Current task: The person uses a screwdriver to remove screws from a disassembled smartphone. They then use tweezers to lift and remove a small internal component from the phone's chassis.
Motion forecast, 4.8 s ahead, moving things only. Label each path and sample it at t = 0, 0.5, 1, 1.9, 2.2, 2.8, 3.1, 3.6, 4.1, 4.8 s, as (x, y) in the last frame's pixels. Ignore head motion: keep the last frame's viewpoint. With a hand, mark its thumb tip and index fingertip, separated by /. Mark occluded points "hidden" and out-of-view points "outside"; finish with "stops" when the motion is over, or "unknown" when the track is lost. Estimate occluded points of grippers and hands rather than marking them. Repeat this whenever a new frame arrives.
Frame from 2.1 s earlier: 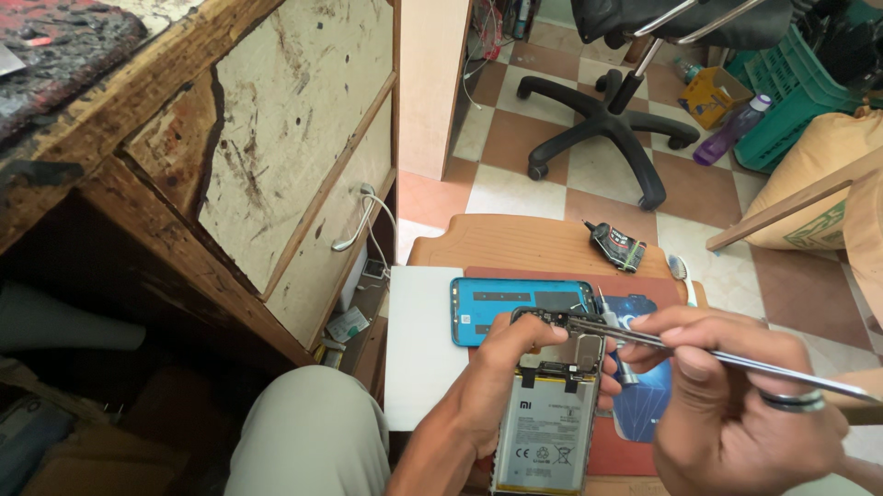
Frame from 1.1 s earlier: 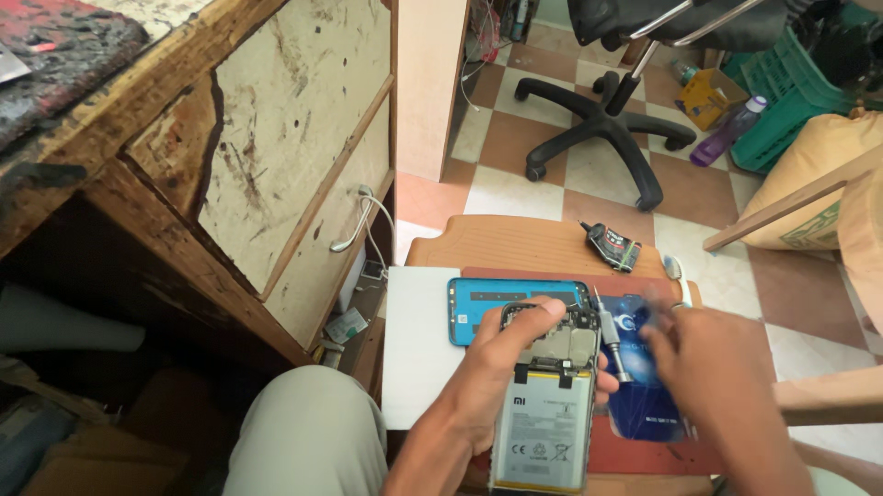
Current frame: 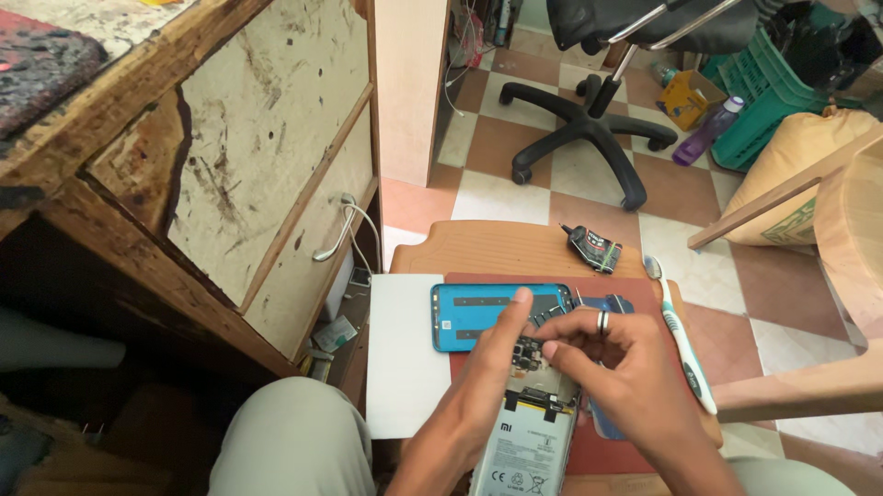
disassembled smartphone chassis with battery: (528, 430) (578, 371) (575, 372) (582, 370) (575, 319) (543, 310) (546, 311) (441, 279) (472, 321) (536, 386)
black plastic motherboard cover: hidden hidden hidden hidden (563, 386) (563, 386) (563, 386) (547, 385) (553, 397) (554, 312)
left hand: (517, 298)/(551, 324) (588, 377)/(587, 350) (577, 376)/(585, 336) (577, 378)/(584, 339) (539, 351)/(575, 297) (542, 329)/(567, 280) (536, 330)/(561, 282) (452, 289)/(453, 274) (477, 318)/(484, 307) (527, 342)/(533, 347)
right hand: (548, 350)/(537, 344) (626, 294)/(610, 286) (626, 299)/(611, 289) (635, 298)/(617, 284) (641, 295)/(634, 259) (636, 311)/(642, 262) (628, 310)/(638, 249) (545, 399)/(554, 350) (559, 416)/(569, 359) (577, 328)/(584, 311)

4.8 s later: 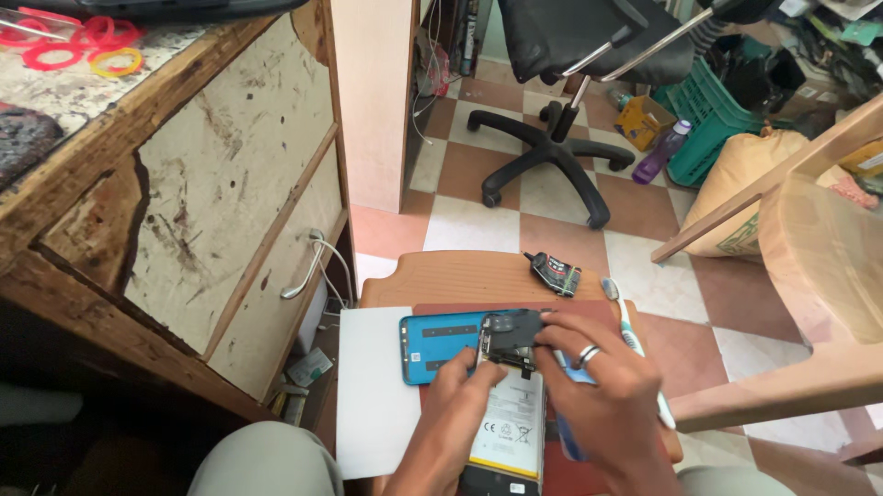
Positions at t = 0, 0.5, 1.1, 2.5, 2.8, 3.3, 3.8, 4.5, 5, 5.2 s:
disassembled smartphone chassis with battery: (508, 406) (503, 403) (500, 400) (509, 406) (514, 406) (446, 368) (419, 369) (422, 366) (427, 367) (438, 371)
black plastic motherboard cover: (515, 335) (505, 335) (502, 328) (523, 339) (525, 339) (418, 302) (390, 303) (402, 297) (409, 297) (423, 305)
silver precision screwdriver: hidden hidden hidden hidden hidden (561, 360) (582, 312) (538, 340) (537, 339) (544, 334)
left hand: (497, 364)/(505, 368) (474, 343)/(498, 364) (467, 335)/(483, 348) (490, 342)/(492, 378) (508, 349)/(512, 360) (419, 317)/(432, 326) (398, 314)/(398, 314) (394, 305)/(398, 325) (404, 308)/(410, 327) (424, 316)/(428, 323)
right hand: (541, 348)/(546, 332) (527, 366)/(524, 340) (523, 363)/(518, 341) (546, 340)/(537, 343) (550, 337)/(538, 341) (566, 393)/(576, 363) (590, 305)/(592, 298) (537, 316)/(542, 330) (547, 313)/(547, 326) (552, 314)/(568, 319)

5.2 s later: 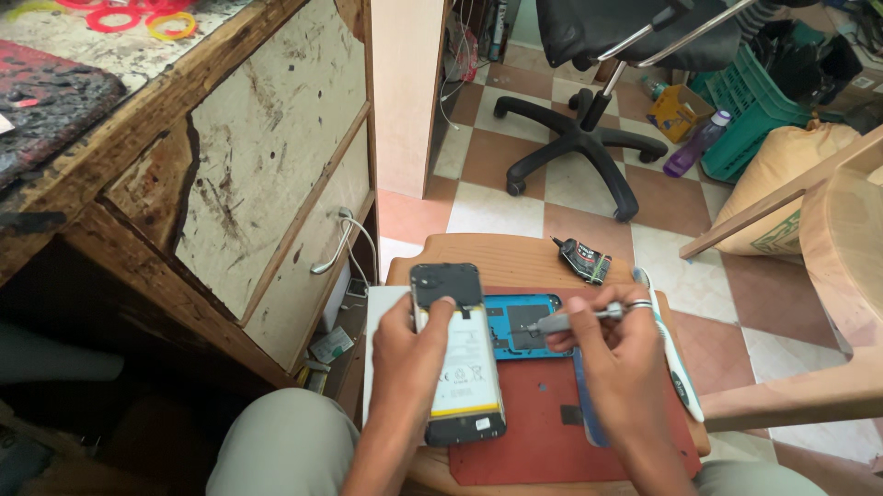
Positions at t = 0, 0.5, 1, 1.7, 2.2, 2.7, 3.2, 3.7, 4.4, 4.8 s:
disassembled smartphone chassis with battery: (458, 353) (498, 375) (501, 384) (501, 383) (502, 384) (503, 386) (502, 389) (499, 401) (503, 406) (497, 402)
black plastic motherboard cover: (447, 285) (488, 304) (483, 311) (485, 310) (485, 311) (486, 311) (485, 316) (491, 328) (494, 334) (483, 330)
silver precision screwdriver: (573, 318) (606, 314) (600, 322) (594, 322) (594, 323) (593, 322) (595, 325) (578, 328) (579, 332) (572, 325)
left hand: (447, 297)/(449, 304) (494, 317)/(457, 282) (496, 316)/(477, 315) (497, 316)/(477, 314) (502, 318)/(480, 316) (500, 316)/(478, 312) (499, 322)/(476, 318) (500, 336)/(465, 311) (501, 340)/(466, 315) (493, 338)/(452, 312)
right hand: (577, 300)/(593, 307) (589, 300)/(634, 302) (573, 309)/(624, 306) (570, 312)/(623, 307) (571, 312)/(622, 307) (571, 313)/(621, 308) (568, 317)/(618, 309) (564, 337)/(579, 315) (556, 324)/(580, 317) (553, 331)/(555, 299)

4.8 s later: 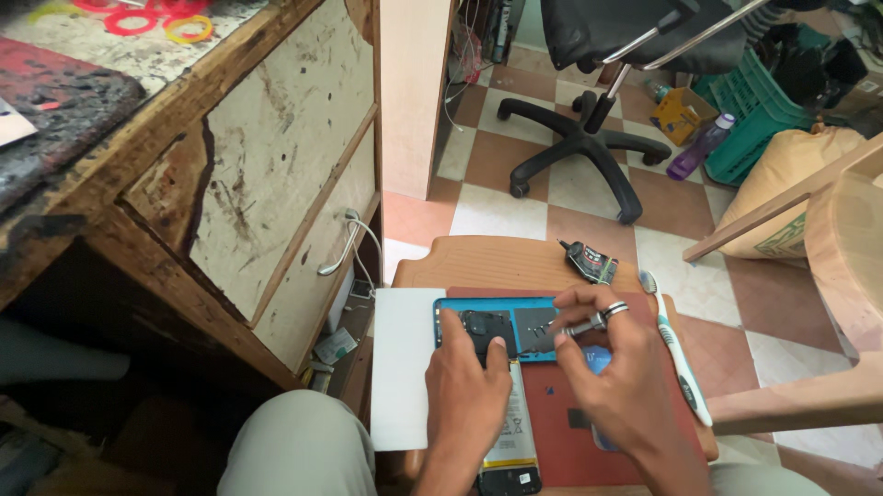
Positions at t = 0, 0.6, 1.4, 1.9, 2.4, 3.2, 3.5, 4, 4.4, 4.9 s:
disassembled smartphone chassis with battery: (501, 404) (500, 402) (478, 392) (492, 394) (495, 394) (495, 396) (495, 395) (495, 398) (491, 397) (497, 402)
black plastic motherboard cover: (487, 332) (488, 330) (467, 322) (479, 325) (480, 324) (482, 326) (483, 325) (485, 329) (482, 328) (491, 332)
silver precision screwdriver: (577, 328) (577, 331) (565, 328) (571, 324) (565, 328) (566, 329) (564, 329) (558, 334) (560, 332) (573, 335)
left hand: (498, 340)/(456, 314) (497, 340)/(454, 311) (478, 332)/(452, 322) (474, 321)/(460, 320) (474, 321)/(456, 319) (474, 326)/(448, 313) (475, 326)/(460, 320) (479, 326)/(467, 331) (474, 334)/(481, 333) (482, 329)/(472, 340)
right hand: (558, 333)/(560, 301) (550, 330)/(564, 316) (541, 332)/(565, 320) (553, 325)/(594, 311) (543, 325)/(588, 318) (546, 324)/(586, 317) (545, 324)/(584, 317) (526, 346)/(557, 324) (528, 345)/(557, 327) (540, 338)/(561, 323)

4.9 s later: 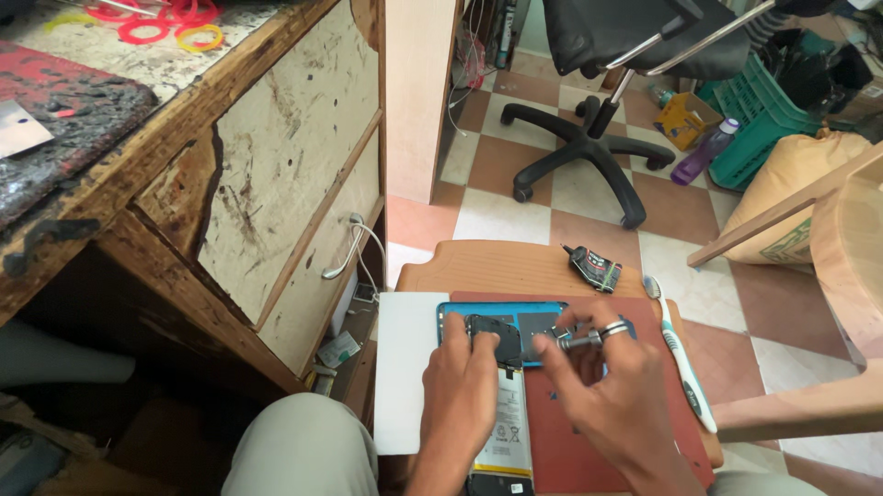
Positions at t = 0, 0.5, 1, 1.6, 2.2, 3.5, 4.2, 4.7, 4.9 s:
disassembled smartphone chassis with battery: (499, 408) (500, 414) (499, 412) (499, 414) (462, 393) (497, 424) stops
black plastic motherboard cover: (494, 338) (497, 344) (496, 342) (494, 341) (455, 323) (513, 363) stops
silver precision screwdriver: (575, 342) (573, 341) (571, 341) (572, 340) (568, 334) (591, 330) (596, 329) (601, 338) (598, 340)
left hand: (485, 335)/(475, 346) (490, 341)/(475, 339) (496, 348)/(469, 332) (496, 348)/(468, 332) (458, 334)/(437, 327) (512, 353)/(508, 345) (510, 347)/(505, 351) stops
right hand: (542, 344)/(563, 330) (546, 348)/(566, 321) (537, 352)/(560, 320) (547, 345)/(563, 326) (552, 332)/(573, 328) (584, 320)/(614, 317) (586, 320)/(618, 319) (585, 314)/(620, 330) (581, 315)/(618, 332)

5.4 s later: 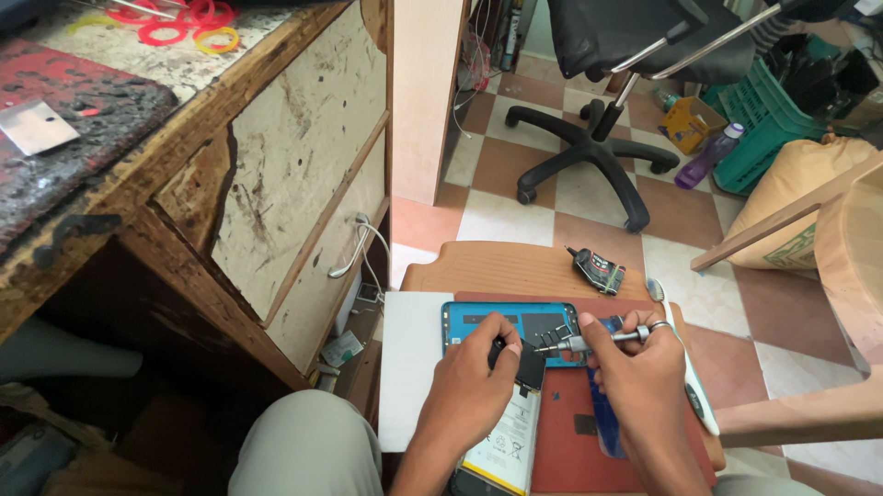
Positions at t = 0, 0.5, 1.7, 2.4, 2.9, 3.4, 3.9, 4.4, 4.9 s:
black plastic motherboard cover: (521, 361) (521, 360) (530, 369) stops
left hand: (512, 348)/(508, 349) (511, 347)/(507, 347) (524, 349)/(516, 351) (525, 354)/(517, 354) (527, 358)/(519, 353) stops
right hand: (585, 316)/(620, 332) (577, 316)/(615, 331) (587, 334)/(601, 313) (579, 345)/(598, 312) (570, 342)/(603, 322) (578, 338)/(607, 329) (590, 334)/(614, 325) (589, 335)/(611, 324) (600, 331)/(628, 318)

